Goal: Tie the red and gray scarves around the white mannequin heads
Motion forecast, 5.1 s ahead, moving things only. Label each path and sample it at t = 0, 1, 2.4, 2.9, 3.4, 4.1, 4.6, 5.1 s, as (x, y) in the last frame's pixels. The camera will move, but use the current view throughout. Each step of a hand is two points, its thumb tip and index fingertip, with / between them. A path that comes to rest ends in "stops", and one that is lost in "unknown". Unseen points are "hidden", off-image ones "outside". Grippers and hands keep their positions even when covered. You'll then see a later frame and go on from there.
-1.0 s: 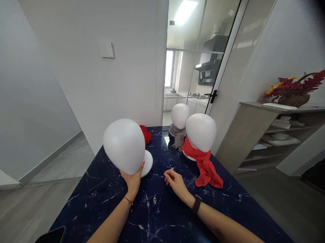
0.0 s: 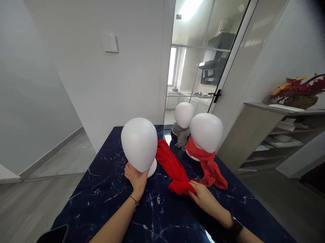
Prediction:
white mannequin head: (140, 146) (140, 154) stops
bright red scarf: (174, 169) (210, 191) (166, 188) (169, 202) (168, 214) (158, 206) (170, 221) (182, 188)
left hand: (147, 164)/(133, 160) (149, 173)/(131, 168) unknown
right hand: (187, 187)/(186, 191) (175, 180)/(174, 182) (187, 187)/(177, 174) (201, 176)/(196, 170) (206, 176)/(201, 162) (183, 183)/(181, 175) (172, 218)/(171, 218) (201, 174)/(197, 173)

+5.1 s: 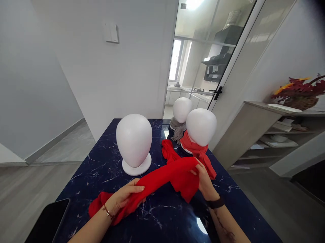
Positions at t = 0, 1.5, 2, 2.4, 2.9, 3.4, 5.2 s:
bright red scarf: (170, 173) (156, 200) (155, 184) (161, 148) (161, 133) (157, 165) hidden
left hand: (143, 188)/(146, 188) (104, 190)/(106, 197) unknown
right hand: (190, 163)/(187, 163) (207, 209)/(193, 205) (209, 201)/(187, 199) unknown

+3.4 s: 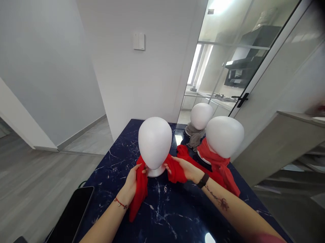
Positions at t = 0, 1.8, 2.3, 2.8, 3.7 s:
bright red scarf: (174, 170) hidden (144, 207) (188, 176) (170, 166)

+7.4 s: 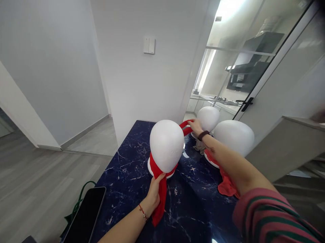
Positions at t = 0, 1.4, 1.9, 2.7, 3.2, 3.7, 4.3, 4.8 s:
bright red scarf: (159, 179) (152, 191) (153, 197) (154, 188) (158, 186) (160, 181) (159, 186) (159, 186)
left hand: (165, 172)/(163, 169) (148, 182)/(154, 184) (156, 184)/(159, 187) (150, 185)/(153, 178) (160, 179)/(155, 176) (158, 174)/(155, 171) (159, 174)/(159, 175) (162, 177)/(161, 174)
right hand: (189, 122)/(187, 122) (153, 202)/(153, 207) (159, 191)/(159, 199) (165, 199)/(163, 202) (163, 204)/(158, 207) (157, 200)/(148, 193) (144, 228)/(149, 210) (149, 238)/(153, 231)

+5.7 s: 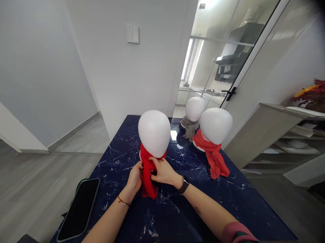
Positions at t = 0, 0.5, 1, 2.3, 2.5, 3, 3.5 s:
bright red scarf: (148, 170) (150, 171) (151, 171) (157, 171) (163, 174) (157, 175) (156, 175)
left hand: (145, 167)/(147, 161) (151, 171)/(152, 164) (153, 169)/(151, 162) (157, 172)/(154, 180) (162, 173)/(161, 179) (152, 166)/(154, 167) (147, 161)/(141, 159)
right hand: (151, 175)/(148, 160) (156, 173)/(150, 159) (153, 175)/(151, 161) (169, 161)/(166, 159) (164, 166)/(161, 164) (171, 209)/(160, 202) (172, 157)/(169, 158)

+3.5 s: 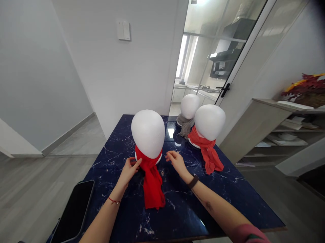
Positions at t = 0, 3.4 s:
white mannequin head: (148, 135) (240, 155)
bright red scarf: (151, 173) (233, 191)
left hand: (142, 160)/(136, 158) (268, 233)/(267, 229)
right hand: (167, 155)/(164, 156) (243, 177)/(239, 176)

